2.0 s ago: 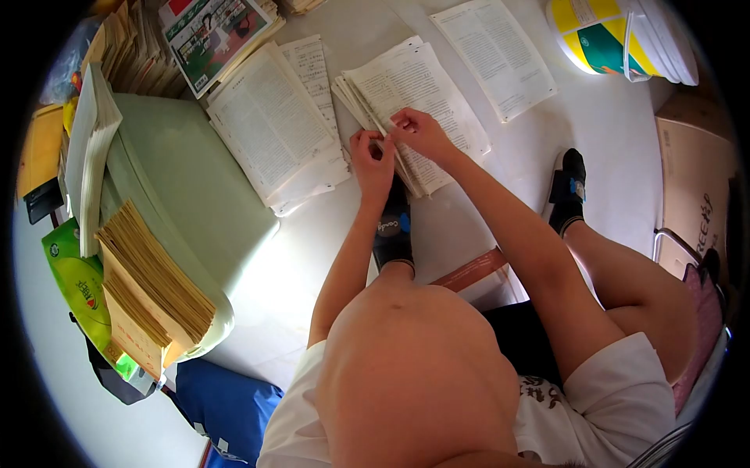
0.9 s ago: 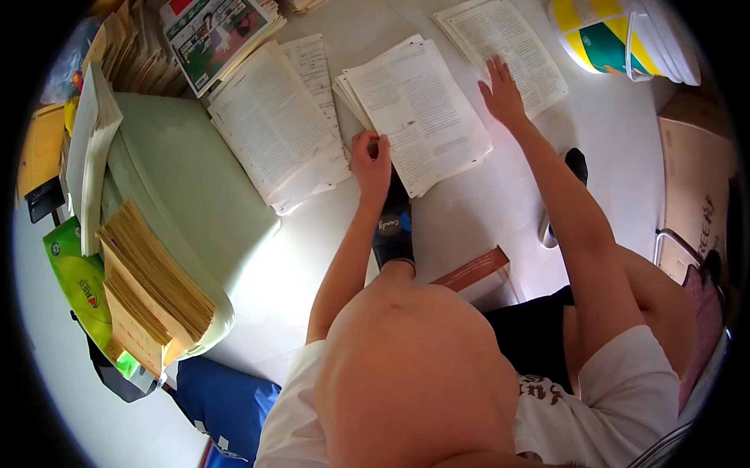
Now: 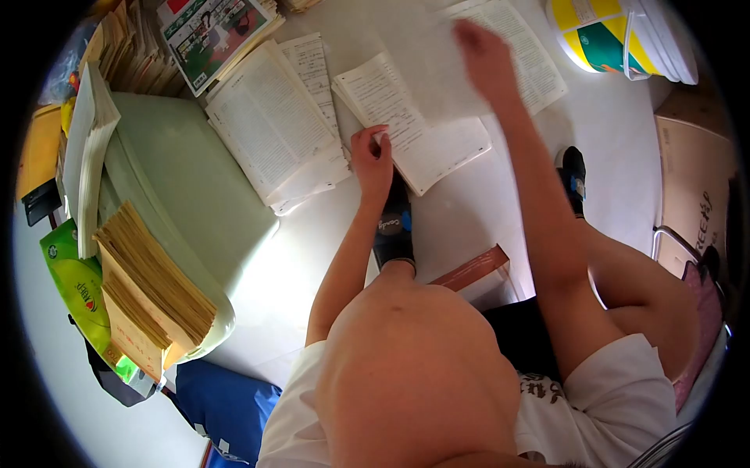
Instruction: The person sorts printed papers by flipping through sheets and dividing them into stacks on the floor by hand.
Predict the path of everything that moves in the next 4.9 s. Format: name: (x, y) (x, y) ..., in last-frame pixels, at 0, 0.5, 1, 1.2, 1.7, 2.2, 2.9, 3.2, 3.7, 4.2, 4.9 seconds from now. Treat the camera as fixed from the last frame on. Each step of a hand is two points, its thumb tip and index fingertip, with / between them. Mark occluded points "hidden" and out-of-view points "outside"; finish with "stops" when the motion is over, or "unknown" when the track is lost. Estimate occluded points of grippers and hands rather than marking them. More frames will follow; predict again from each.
printed paper sheet: (431, 61) (512, 45) (507, 56) (507, 56) (507, 56) (507, 56) hidden hidden hidden hidden hidden
printed paper sheet: (408, 126) (408, 126) (408, 126) (408, 126) (423, 107) (433, 70) (510, 55) stops
left hand: (387, 138)/(385, 130) (386, 137)/(386, 130) (374, 132)/(358, 113) (370, 134)/(349, 116) (371, 131)/(355, 120) (373, 133)/(356, 121) stops
right hand: (460, 33)/(454, 24) (497, 57)/(502, 44) (421, 106)/(423, 83) (387, 141)/(390, 113) (391, 141)/(390, 119) (442, 57)/(442, 46) (486, 95)/(496, 73) (446, 101)/(448, 79) (383, 151)/(393, 109) (384, 150)/(388, 111) (386, 145)/(391, 112)

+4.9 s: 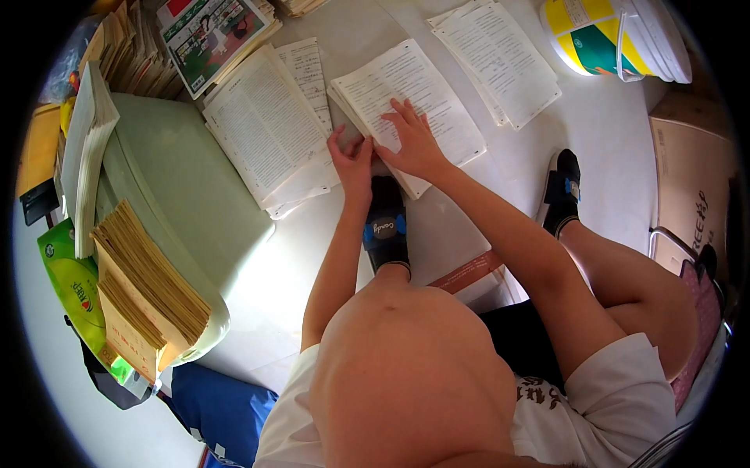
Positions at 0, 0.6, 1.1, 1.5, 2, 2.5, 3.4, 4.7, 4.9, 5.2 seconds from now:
printed paper sheet: (409, 113) (413, 112) (416, 111) (421, 93) (535, 58) (501, 63) hidden hidden hidden hidden
printed paper sheet: hidden hidden hidden (401, 120) (401, 120) (401, 120) (478, 55) (506, 70) stops
left hand: (367, 136)/(355, 128) (370, 136)/(371, 135) (374, 137)/(371, 135) (376, 137)/(371, 139) (375, 137)/(371, 140) (371, 137)/(370, 136) (364, 137)/(343, 122) (382, 138)/(347, 122) stops

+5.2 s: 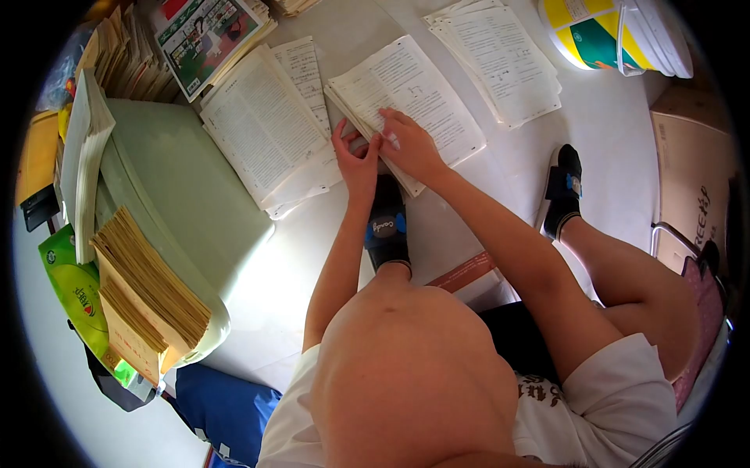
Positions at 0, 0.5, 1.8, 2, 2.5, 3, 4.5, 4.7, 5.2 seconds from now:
printed paper sheet: (410, 110) (529, 31) (510, 66) (510, 66) hidden hidden hidden hidden hidden
printed paper sheet: hidden (407, 113) (413, 107) (415, 107) (499, 34) (512, 70) (512, 70) hidden hidden
printed paper sheet: hidden hidden hidden hidden (408, 113) (408, 113) (416, 96) (473, 54) (499, 54)
left hand: (379, 137)/(345, 120) (378, 136)/(349, 122) (375, 134)/(348, 122) (373, 135)/(348, 122) (374, 138)/(353, 119) (370, 136)/(364, 126) (377, 136)/(370, 132) stops
right hand: (383, 135)/(388, 128) (565, 19)/(571, 13) (387, 143)/(391, 133) (391, 138)/(394, 131) (555, 18)/(556, 4) (494, 112)/(501, 89) (407, 107)/(412, 99) (486, 31)/(493, 19) (485, 100)/(486, 78)

